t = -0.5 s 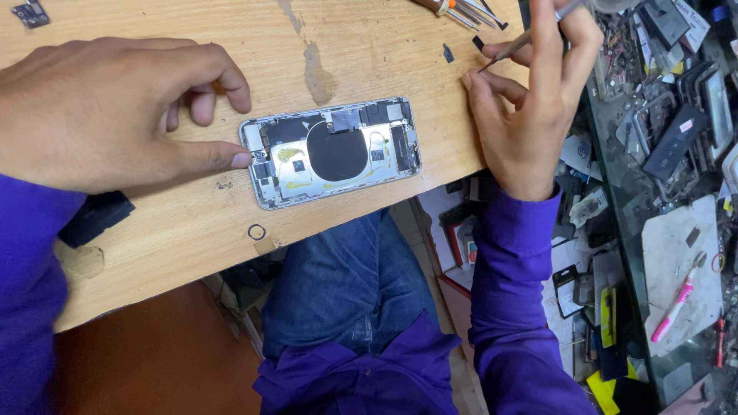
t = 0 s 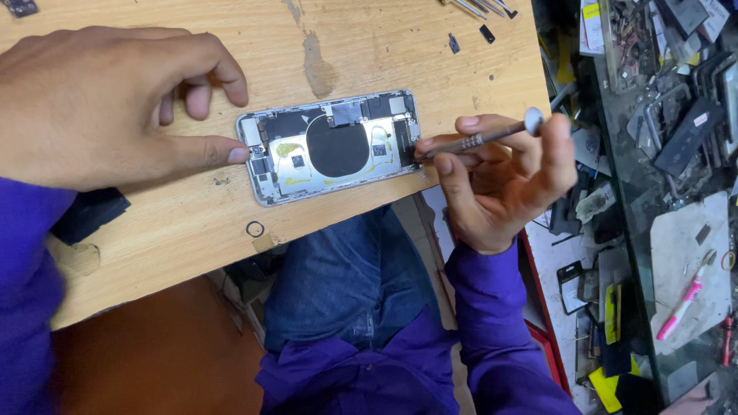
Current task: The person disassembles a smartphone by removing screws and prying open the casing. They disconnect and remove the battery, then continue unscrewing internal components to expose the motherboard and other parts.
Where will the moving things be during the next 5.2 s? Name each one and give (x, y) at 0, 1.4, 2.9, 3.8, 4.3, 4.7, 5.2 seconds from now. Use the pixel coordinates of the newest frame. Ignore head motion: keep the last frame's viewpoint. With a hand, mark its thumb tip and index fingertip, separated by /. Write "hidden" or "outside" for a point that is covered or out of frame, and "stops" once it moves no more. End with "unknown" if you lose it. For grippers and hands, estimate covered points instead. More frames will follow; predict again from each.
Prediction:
silver precision screwdriver: (477, 139) (443, 164) (580, 38) (569, 13) outside outside outside
right hand: (442, 155)/(562, 134) (430, 167)/(476, 159) (544, 39)/(627, 10) (495, 51)/outside (529, 24)/outside outside outside

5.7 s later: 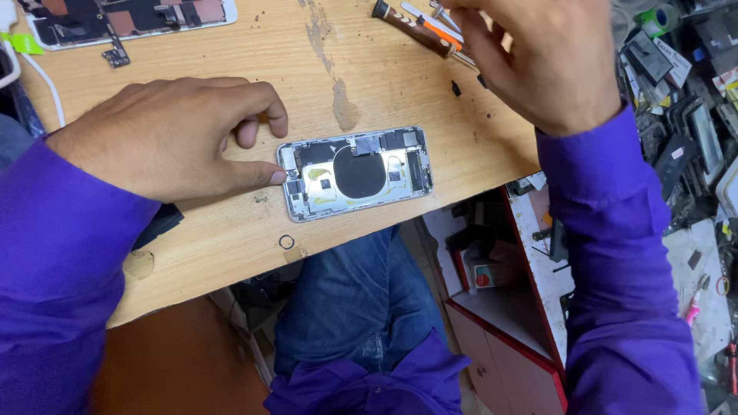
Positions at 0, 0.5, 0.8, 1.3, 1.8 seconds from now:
left hand: (278, 183)/(264, 134) (274, 184)/(266, 132) (266, 182)/(258, 133) (267, 183)/(259, 136) (259, 172)/(253, 122)
right hand: (481, 21)/(480, 16) (616, 74)/(593, 84) (623, 74)/(589, 93) (600, 71)/(575, 91) (606, 106)/(579, 116)

